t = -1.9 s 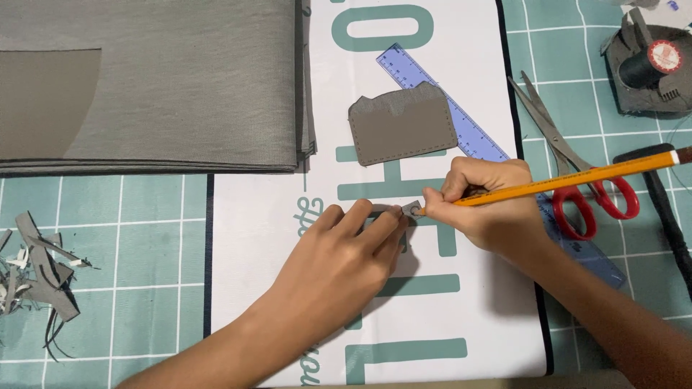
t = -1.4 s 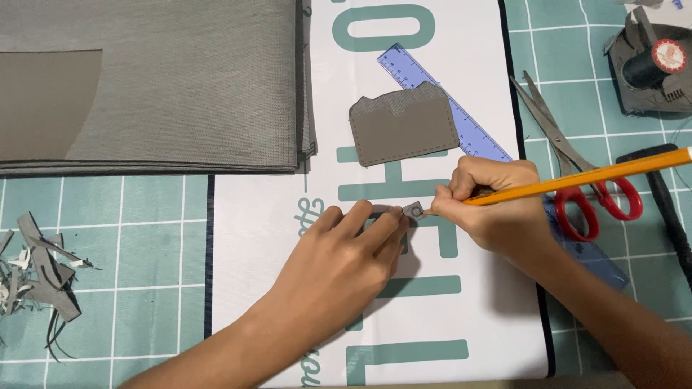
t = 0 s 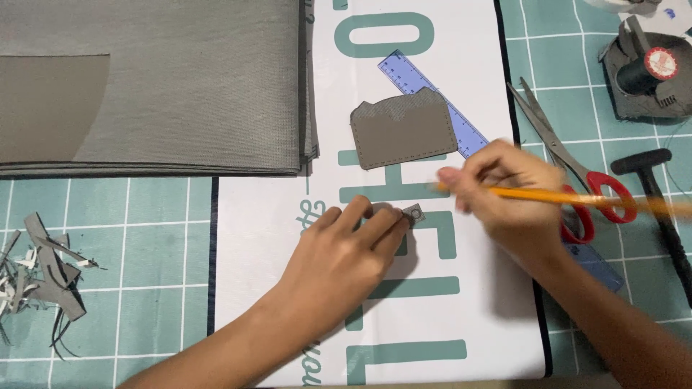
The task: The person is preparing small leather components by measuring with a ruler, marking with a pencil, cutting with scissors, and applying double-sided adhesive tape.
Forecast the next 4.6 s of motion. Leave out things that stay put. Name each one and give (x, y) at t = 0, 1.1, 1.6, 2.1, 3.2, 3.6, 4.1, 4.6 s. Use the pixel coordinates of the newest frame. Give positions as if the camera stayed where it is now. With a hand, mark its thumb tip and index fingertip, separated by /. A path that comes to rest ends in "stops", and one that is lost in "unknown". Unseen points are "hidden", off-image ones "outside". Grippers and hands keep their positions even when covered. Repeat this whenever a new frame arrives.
orange pencil: (562, 199) (538, 202) stops
red-handled scissors: (561, 159) (559, 173) outside (558, 332) (501, 340) (500, 344) (494, 339) (490, 335)
narrow grey leather strip: (384, 211) (397, 234) (403, 230) (458, 332) (446, 360) (440, 357) (429, 346) (450, 315)
left hand: (376, 227)/(396, 221) (391, 240)/(399, 233) (383, 233)/(394, 227) (494, 309)/(477, 295) (485, 326)/(474, 311) (479, 317)/(469, 312) (467, 307)/(463, 302) (461, 300)/(461, 287)
right hand: (444, 173)/(464, 189) (571, 220)/(584, 194) (634, 308)/(649, 226) (541, 365)/(498, 337) outside/(459, 358) outside/(464, 363) outside/(468, 373) outside/(469, 380)

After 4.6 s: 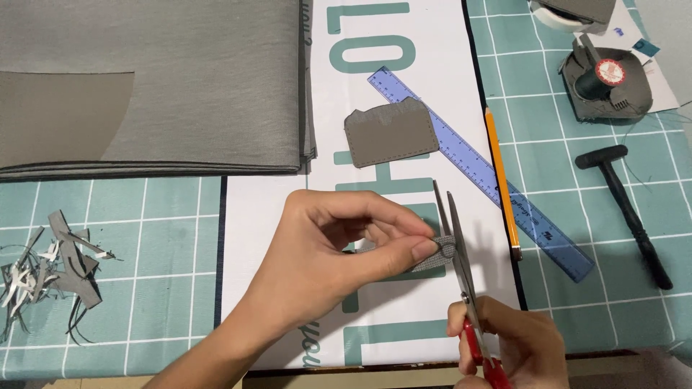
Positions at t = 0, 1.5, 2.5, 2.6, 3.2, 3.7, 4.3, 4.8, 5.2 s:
narrow grey leather strip: (424, 259) (401, 253) (391, 248) (390, 249) (393, 237) (395, 228) (397, 216) (394, 222) (400, 217)
left hand: (432, 247)/(432, 237) (441, 260)/(434, 263) (433, 254)/(410, 188) (434, 255)/(410, 191) (420, 243)/(395, 176) (418, 245)/(388, 188) (415, 235)/(371, 164) (425, 248)/(397, 168) (423, 246)/(373, 173)
right hand: (440, 376)/(453, 346) (436, 383)/(449, 339) outside/(444, 334) (442, 386)/(446, 336) outside/(452, 346) (452, 383)/(454, 347) (455, 381)/(454, 350) (459, 386)/(449, 334) (448, 385)/(452, 347)

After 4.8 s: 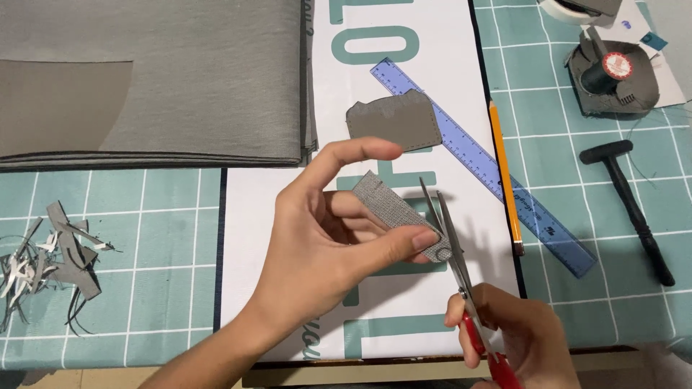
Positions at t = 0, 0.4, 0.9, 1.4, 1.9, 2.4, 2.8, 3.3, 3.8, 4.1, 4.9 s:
narrow grey leather strip: (399, 214) (405, 209) (421, 199) (420, 196) (446, 180) (450, 184) (452, 189) (475, 190) (484, 205) (496, 222) (508, 235)
left hand: (430, 241)/(402, 159) (428, 239)/(378, 164) (421, 221)/(382, 186) (421, 224)/(338, 206) (438, 241)/(423, 230) (446, 245)/(437, 257) (438, 248)/(434, 251) (444, 256)/(436, 251) (443, 256)/(435, 262) (438, 257)/(434, 261) (432, 248)/(425, 253)
right hand: (461, 380)/(451, 329) (449, 379)/(454, 341) (446, 380)/(445, 331) (450, 377)/(451, 350) (452, 371)/(442, 335) (434, 374)/(438, 321) (437, 378)/(443, 333) (435, 375)/(441, 333) (444, 375)/(447, 333) (448, 375)/(449, 337) (451, 386)/(443, 337)

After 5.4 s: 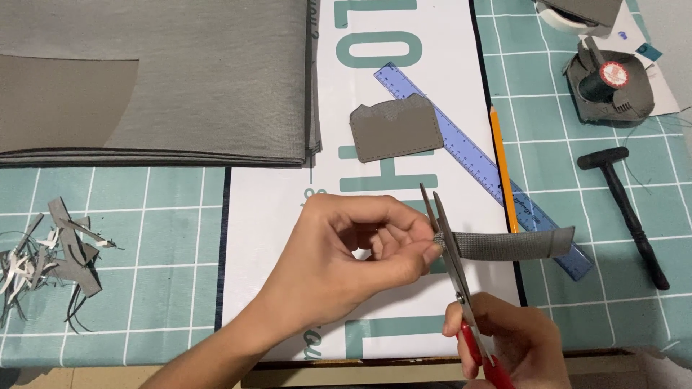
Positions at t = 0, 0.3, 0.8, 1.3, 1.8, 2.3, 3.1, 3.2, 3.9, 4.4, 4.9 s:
red-handled scissors: (461, 298) (460, 297) (460, 293) (457, 293) (457, 290) (457, 290) (460, 291) (461, 291) (477, 275) (520, 238) (658, 187)
narrow grey leather strip: (508, 246) (508, 247) (508, 255) (501, 276) (501, 275) (476, 291) (474, 296) (474, 296) (462, 235) (454, 195) (454, 195)
tiny grey leather disc: hidden hidden hidden hidden hidden (437, 240) (441, 242) (442, 241) (433, 222) (457, 251) (474, 280)
left hand: (437, 253)/(436, 256) (437, 251)/(435, 255) (434, 255)/(433, 257) (429, 251)/(427, 252) (432, 251)/(428, 255) (431, 245)/(425, 246) (435, 247)/(435, 247) (435, 246)/(432, 246) (428, 227)/(427, 230) (430, 266)/(442, 253) (467, 291)/(469, 273)
right hand: (449, 376)/(450, 342) (450, 383)/(444, 337) (448, 374)/(447, 335) (448, 376)/(443, 338) (443, 374)/(442, 335) (446, 367)/(442, 332) (454, 374)/(446, 333) (449, 372)/(447, 332) (467, 343)/(439, 317) (527, 298)/(454, 290) (475, 273)/(505, 236)

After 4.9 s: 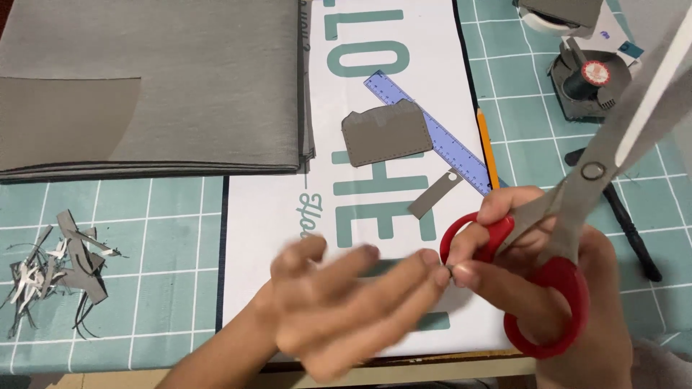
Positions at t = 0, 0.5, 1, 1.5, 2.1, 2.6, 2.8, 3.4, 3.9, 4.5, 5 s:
red-handled scissors: (590, 175) (550, 151) (574, 157) (535, 180) (462, 252) (541, 176) (551, 168) (552, 172) stops
tiny grey leather disc: (449, 271) (435, 258) (447, 255) (424, 232) (411, 217) (388, 228) stops
plain rounded grey leather panel: (563, 11) (563, 11) (563, 11) (563, 11) (563, 11) (563, 11) (563, 11) (563, 11) (563, 11) outside outside
left hand: (439, 280)/(440, 264) (435, 264)/(429, 239) (446, 259)/(438, 226) (414, 232)/(410, 237) (406, 217)/(402, 225) (365, 230)/(375, 226) (367, 200)/(375, 194) (393, 198)/(399, 205) (405, 195)/(417, 156) (395, 180)/(407, 160) (394, 178)/(408, 157)
right hand: (453, 266)/(481, 230) (455, 244)/(467, 243) (459, 246)/(479, 207) (462, 249)/(447, 229) (437, 333)/(434, 285) (523, 231)/(570, 188) (537, 215)/(596, 182) (571, 211)/(610, 155) outside (542, 19)/outside (538, 30)/outside

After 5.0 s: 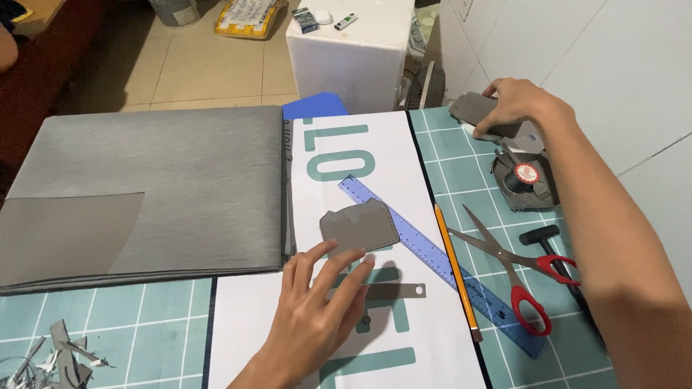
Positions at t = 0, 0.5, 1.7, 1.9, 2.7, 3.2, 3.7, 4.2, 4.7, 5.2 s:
white tape roll: (476, 129) (476, 129) (427, 270) (423, 288) (408, 297) (401, 303) (411, 320) (417, 309) (395, 370) outside
plain rounded grey leather panel: (481, 111) (438, 126) (438, 166) stops
left hand: (360, 280)/(369, 265) (362, 283)/(371, 263) (440, 381)/(385, 234) outside/(400, 253) (412, 386)/(362, 289) (414, 359)/(388, 262) outside/(354, 276) outside/(411, 364) outside outside
right hand: (475, 138)/(488, 95) (428, 139)/(453, 131) (434, 368)/(431, 313) (429, 381)/(420, 343) (419, 366)/(386, 321) outside/(399, 313) outside/(392, 347) outside/(413, 337) outside outside

